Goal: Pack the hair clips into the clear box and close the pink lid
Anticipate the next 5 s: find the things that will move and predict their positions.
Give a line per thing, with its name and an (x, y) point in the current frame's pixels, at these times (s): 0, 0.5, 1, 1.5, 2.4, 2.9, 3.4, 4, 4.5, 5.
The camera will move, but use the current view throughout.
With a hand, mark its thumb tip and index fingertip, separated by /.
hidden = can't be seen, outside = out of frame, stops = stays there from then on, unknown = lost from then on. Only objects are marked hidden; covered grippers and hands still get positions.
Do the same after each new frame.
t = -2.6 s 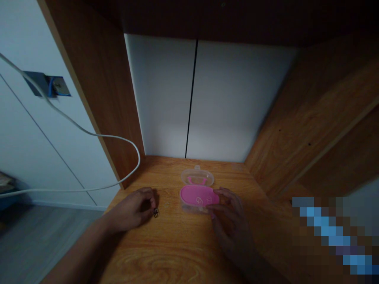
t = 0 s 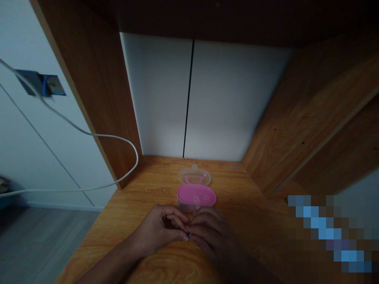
small silver ring clip: (189, 235) (191, 230) (190, 229) (172, 201) (181, 208) (182, 209) (183, 215) (186, 219) (190, 227) (190, 226)
small silver ring clip: (189, 235) (191, 231) (190, 230) (176, 229) hidden hidden (203, 212) (197, 219) (192, 227) (191, 227)
left hand: (190, 241)/(188, 226) (188, 230)/(195, 231) (183, 229)/(189, 231) (169, 204)/(169, 208) (178, 210)/(181, 207) (180, 212)/(184, 207) (185, 220)/(185, 216) (186, 223)/(189, 220) (191, 231)/(197, 229) (190, 228)/(192, 231)
right hand: (191, 234)/(184, 232) (193, 232)/(191, 229) (193, 230)/(192, 229) (188, 244)/(184, 243) (179, 256)/(180, 252) (192, 232)/(188, 236) (202, 214)/(203, 210) (200, 218)/(198, 219) (192, 226)/(190, 226) (192, 230)/(194, 234)

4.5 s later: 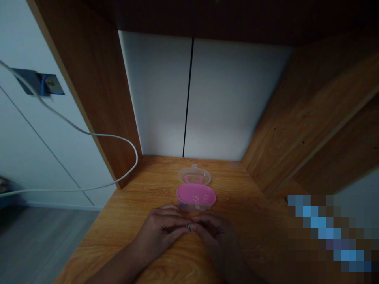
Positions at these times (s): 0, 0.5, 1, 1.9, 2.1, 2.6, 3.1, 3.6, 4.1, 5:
clear plastic box with hinged lid: (195, 196) (195, 196) (195, 196) (186, 204) (193, 198) (198, 196) stops
pink oval tray: (196, 195) (196, 195) (196, 194) (186, 205) (193, 197) (198, 193) stops
small silver ring clip: (189, 226) (189, 226) (174, 206) (171, 202) (185, 191) stops
small silver ring clip: (191, 226) (191, 227) (176, 206) (184, 194) (186, 192) stops
left hand: (190, 230)/(196, 229) (190, 227)/(192, 230) (174, 205)/(176, 208) (171, 199)/(176, 197) (165, 195)/(171, 193) (161, 210)/(163, 212) (154, 210)/(155, 217) (155, 212)/(155, 218) (155, 209)/(156, 218) (157, 212)/(157, 219)
right hand: (191, 226)/(190, 225) (192, 229)/(193, 233) (203, 209)/(204, 192) (198, 218)/(200, 196) (204, 208)/(208, 189) (208, 203)/(212, 185) (208, 205)/(215, 186) (216, 202)/(224, 186) (219, 204)/(223, 190) (219, 210)/(220, 197)

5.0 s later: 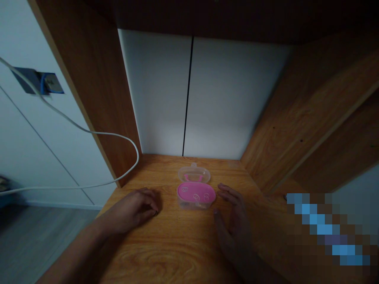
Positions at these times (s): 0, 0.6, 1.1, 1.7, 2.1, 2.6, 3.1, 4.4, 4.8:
pair of small black ring clips: (158, 212) (157, 212) (165, 215) (193, 227) (193, 224) stops
left hand: (157, 211)/(157, 217) (154, 211)/(157, 214) (164, 216)/(164, 218) (195, 227)/(186, 227) (193, 227)/(195, 225) (191, 226)/(197, 227) (190, 226)/(195, 227) (186, 224)/(190, 225) (187, 227)/(192, 227)
right hand: (218, 208)/(219, 195) (218, 209)/(218, 196) (215, 213)/(213, 203) (193, 232)/(191, 226) (195, 227)/(193, 223) (194, 229)/(192, 224) (196, 223)/(191, 219) (201, 225)/(199, 225) (196, 227)/(192, 224)

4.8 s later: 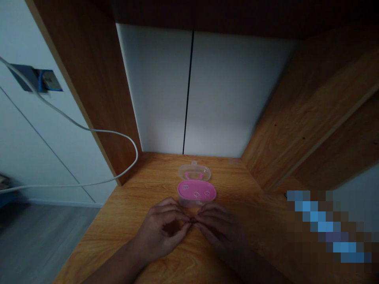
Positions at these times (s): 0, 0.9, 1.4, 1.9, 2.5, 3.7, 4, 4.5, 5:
clear plastic box with hinged lid: (196, 192) (196, 192) (196, 192) (196, 192) (196, 192) (198, 202) stops
pink oval tray: (197, 191) (197, 191) (197, 191) (197, 191) (197, 191) (198, 204) stops
pair of small black ring clips: (193, 220) (193, 221) (193, 220) (197, 222) (207, 200) (199, 200) hidden hidden hidden
left hand: (188, 225)/(193, 224) (192, 224)/(192, 224) (194, 223)/(190, 216) (193, 219)/(191, 215) (186, 211)/(174, 178) (187, 216)/(177, 181) (184, 212)/(176, 181) (184, 212)/(188, 188) (183, 213)/(187, 189)
right hand: (196, 224)/(193, 221) (200, 224)/(192, 221) (194, 226)/(189, 219) (198, 224)/(195, 220) (207, 202)/(206, 201) (220, 195)/(221, 178) (214, 202)/(209, 191) (205, 206)/(204, 201) (195, 218)/(203, 201)

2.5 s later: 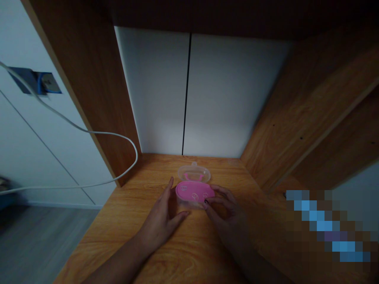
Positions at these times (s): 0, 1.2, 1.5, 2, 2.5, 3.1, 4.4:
clear plastic box with hinged lid: (195, 194) (197, 203) (196, 202) (194, 203) (195, 204) (195, 206) (257, 178)
pink oval tray: (195, 192) (197, 205) (196, 205) (194, 203) (195, 204) (195, 206) (258, 176)
pair of small black ring clips: (206, 201) (198, 200) hidden hidden hidden hidden hidden
left hand: (185, 212)/(173, 179) (186, 217)/(176, 182) (183, 213)/(175, 182) (183, 213)/(187, 189) (182, 214)/(186, 190) (183, 215)/(187, 191) (173, 198)/(169, 181)
right hand: (205, 203)/(205, 201) (219, 195)/(220, 179) (213, 202)/(208, 192) (204, 207)/(202, 202) (194, 219)/(202, 202) (196, 216)/(203, 204) (249, 177)/(269, 178)

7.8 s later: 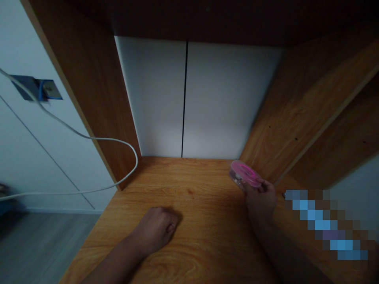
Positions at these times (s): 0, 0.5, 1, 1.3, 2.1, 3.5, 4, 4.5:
clear plastic box with hinged lid: (245, 177) (200, 192) (190, 214) (188, 213) (190, 214) (192, 206) stops
pink oval tray: (246, 174) (200, 190) (190, 213) (188, 212) (190, 214) (192, 206) (192, 209) (158, 186)
left hand: (167, 226)/(166, 232) (182, 214)/(174, 191) (189, 234)/(186, 199) (189, 233)/(184, 200) (194, 236)/(184, 210) (185, 224)/(181, 189) (187, 224)/(185, 192) (142, 181)/(156, 176)
right hand: (244, 180)/(256, 179) (212, 200)/(218, 191) (199, 228)/(195, 205) (200, 225)/(196, 204) (207, 233)/(191, 205) (200, 215)/(199, 194) (199, 223)/(201, 198) (198, 220)/(197, 214)

